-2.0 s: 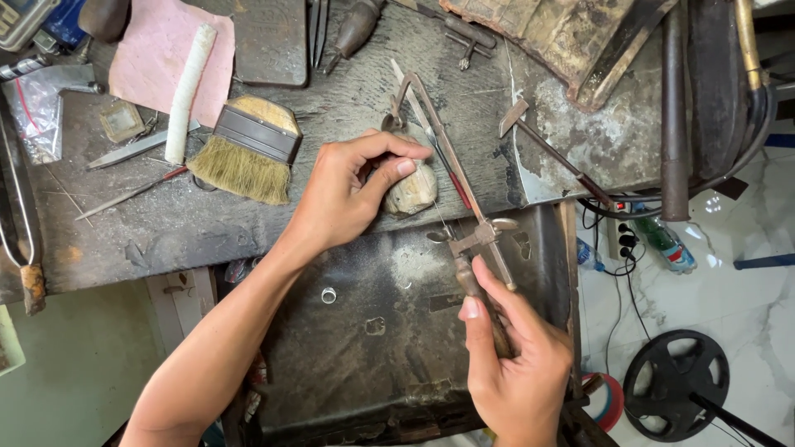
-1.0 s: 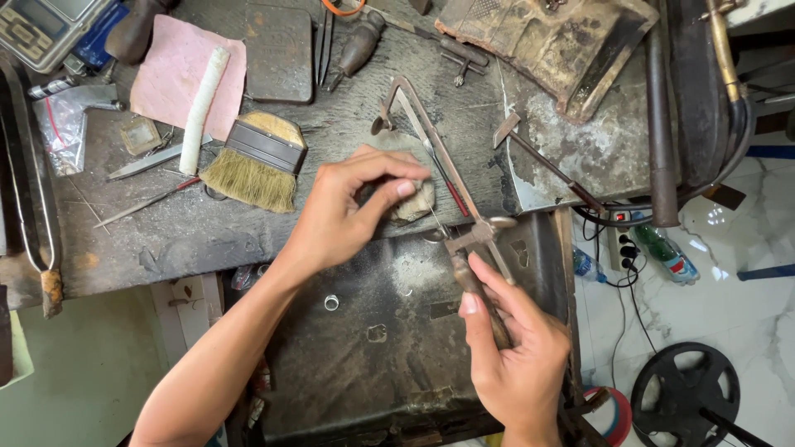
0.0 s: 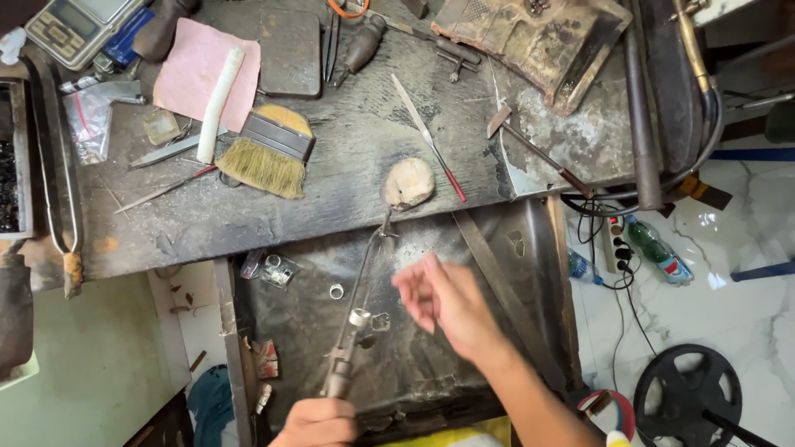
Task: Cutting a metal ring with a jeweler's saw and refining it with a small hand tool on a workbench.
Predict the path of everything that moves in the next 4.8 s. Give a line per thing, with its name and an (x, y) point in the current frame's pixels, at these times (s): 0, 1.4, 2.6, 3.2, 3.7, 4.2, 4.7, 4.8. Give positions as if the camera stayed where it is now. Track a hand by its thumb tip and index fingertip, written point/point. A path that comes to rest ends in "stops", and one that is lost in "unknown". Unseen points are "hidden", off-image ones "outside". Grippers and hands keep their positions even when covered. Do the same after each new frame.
jeweler's saw with wooden handle: (353, 317) (411, 317) (424, 311) (440, 227) (437, 224) (441, 224) (447, 228) (445, 230)
silver ring: (359, 318) (412, 316) (425, 318) (418, 220) (416, 217) (418, 217) (427, 231) (424, 234)
left hand: (351, 436)/(359, 438) (407, 391)/(384, 411) (420, 333)/(421, 314) (427, 236)/(418, 224) (420, 231)/(415, 231) (423, 234)/(418, 228) (395, 200)/(385, 146) (387, 196)/(373, 152)
right hand: (424, 260)/(396, 288) (419, 382)/(409, 327) (426, 360)/(431, 270) (430, 273)/(451, 176) (425, 266)/(439, 180) (429, 267)/(437, 191) (434, 273)/(432, 212) (434, 275)/(430, 213)

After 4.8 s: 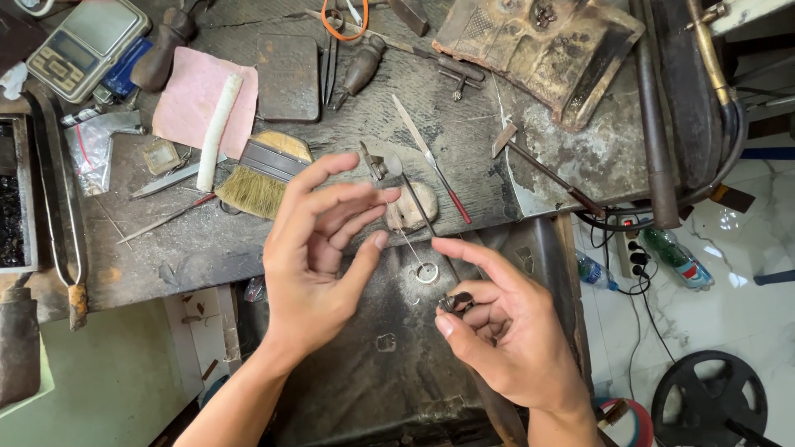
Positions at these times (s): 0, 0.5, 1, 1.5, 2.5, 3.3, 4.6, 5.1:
jeweler's saw with wooden handle: (448, 267) (451, 265) (445, 268) (446, 276) (446, 273) (450, 289) (492, 290) (492, 290)
silver ring: (426, 272) (428, 266) (427, 271) (432, 277) (432, 273) (391, 242) (377, 216) (373, 201)
left hand: (386, 236)/(370, 195) (413, 272)/(398, 227) (422, 282)/(395, 245) (424, 286)/(399, 255) (426, 287)/(403, 248) (380, 246)/(336, 225) (389, 229)/(380, 223) (373, 213)/(375, 207)
right hand: (437, 316)/(433, 249) (436, 313)/(445, 232) (435, 314)/(438, 242) (436, 315)/(436, 245) (438, 311)/(438, 243) (445, 332)/(441, 264) (438, 319)/(437, 295) (174, 256)/(173, 242)

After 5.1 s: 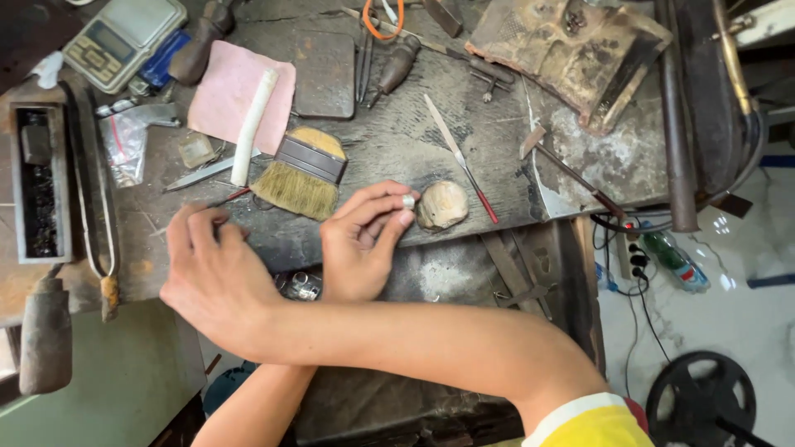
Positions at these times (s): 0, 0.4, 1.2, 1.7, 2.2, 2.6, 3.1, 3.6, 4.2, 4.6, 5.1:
silver ring: (409, 201) (413, 201) (388, 158) (442, 161) (448, 171) (450, 170) (457, 170) (457, 174) stops
thin red-handled needle file: (220, 202) (250, 218) (508, 158) (522, 105) (532, 157) (562, 157) (545, 159) (544, 162) (532, 173) (510, 204) (527, 138)
flat file with red handle: (461, 158) (461, 158) (461, 158) (471, 114) stops
left hand: (409, 213)/(411, 207) (411, 212)/(412, 205) (391, 164)/(392, 158) (446, 174)/(447, 164) (451, 182)/(448, 176) (453, 183)/(444, 175) (459, 181)/(459, 159) (461, 185)/(457, 165) (459, 184)/(454, 173) stops
right hand: (208, 252)/(206, 238) (193, 234)/(185, 251) (486, 195)/(487, 182) (516, 140)/(497, 111) (508, 158)/(512, 144) (524, 161)/(501, 158) (497, 173)/(496, 163) (491, 175)/(493, 172) (487, 176)/(483, 174) (481, 191)/(473, 192) (484, 167)/(479, 161)

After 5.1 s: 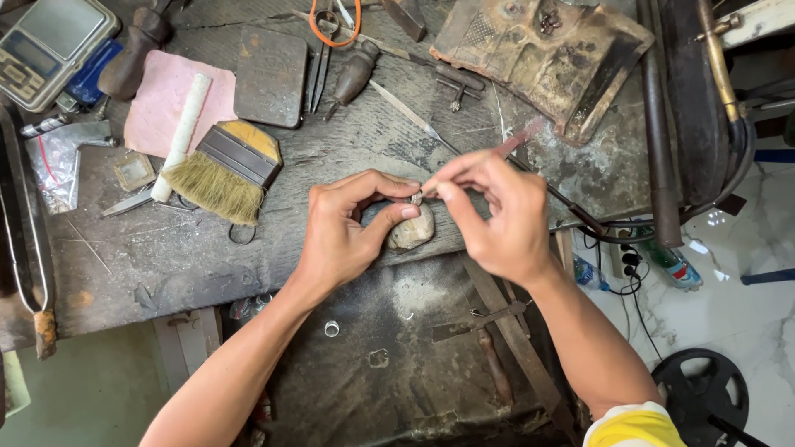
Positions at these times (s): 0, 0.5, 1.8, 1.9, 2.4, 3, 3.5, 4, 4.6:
thin red-handled needle file: (484, 158) (455, 264) (455, 251) (457, 262) (454, 251) (484, 171) (506, 174) (495, 187) (448, 262)
right hand: (446, 184)/(439, 179) (430, 222)/(420, 227) (435, 224)/(429, 230) (435, 227)/(429, 233) (433, 221)/(425, 228) (440, 184)/(438, 170) (455, 185)/(458, 174) (447, 191)/(449, 185) (426, 226)/(421, 231)

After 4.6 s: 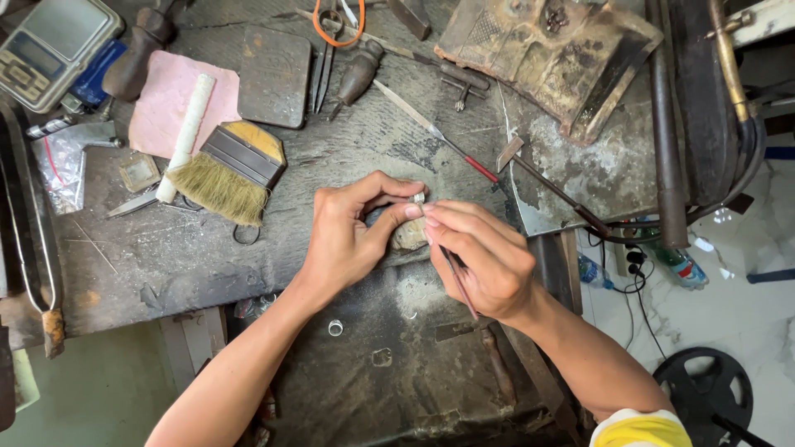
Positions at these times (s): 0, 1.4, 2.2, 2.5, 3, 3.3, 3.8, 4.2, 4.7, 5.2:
silver ring: (419, 197) (416, 201) (416, 189) (415, 188) (415, 187) (410, 185) (410, 184) (416, 188) stops
thin red-handled needle file: (452, 266) (498, 193) (501, 169) (499, 166) (499, 170) (489, 187) (484, 201) (501, 173) (499, 167) (482, 142)
left hand: (421, 207)/(419, 191) (424, 214)/(412, 199) (419, 196)/(418, 168) (420, 195)/(422, 175) (419, 189)/(422, 176) (416, 186)/(418, 176) (415, 183)/(417, 175) (419, 189)/(422, 179) (421, 192)/(424, 180) (423, 194)/(427, 184)
right hand: (430, 229)/(424, 234) (452, 197)/(451, 194) (456, 180)/(457, 169) (455, 180)/(454, 170) (454, 180)/(451, 173) (448, 190)/(450, 184) (449, 196)/(447, 189) (463, 179)/(457, 174) (454, 179)/(448, 179) (448, 174)/(438, 177)

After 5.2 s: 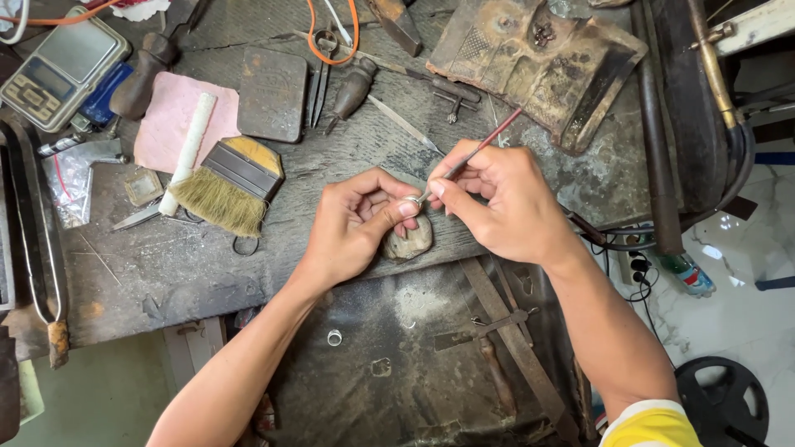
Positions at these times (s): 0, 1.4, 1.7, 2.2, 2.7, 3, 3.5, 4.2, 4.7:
silver ring: (412, 204) (410, 194) (410, 193) (409, 191) (401, 194) (400, 190) (405, 195) (407, 199) (401, 192)
thin red-handled needle file: (471, 154) (509, 161) (438, 154) (415, 173) (424, 164) (478, 154) (490, 179) (477, 187) (470, 197)
left hand: (416, 204)/(420, 195) (405, 188)/(419, 179) (411, 203)/(412, 175) (412, 207)/(408, 171) (413, 210)/(408, 177) (389, 188)/(404, 164) (409, 200)/(410, 173) (412, 204)/(411, 174) (408, 194)/(410, 179)
right hand: (439, 185)/(429, 188) (478, 171)/(466, 158) (445, 187)/(437, 176) (437, 188)/(428, 181) (454, 192)/(445, 191) (457, 189)/(463, 170) (464, 179)/(464, 180) (448, 191)/(454, 192) (441, 199)/(448, 204)

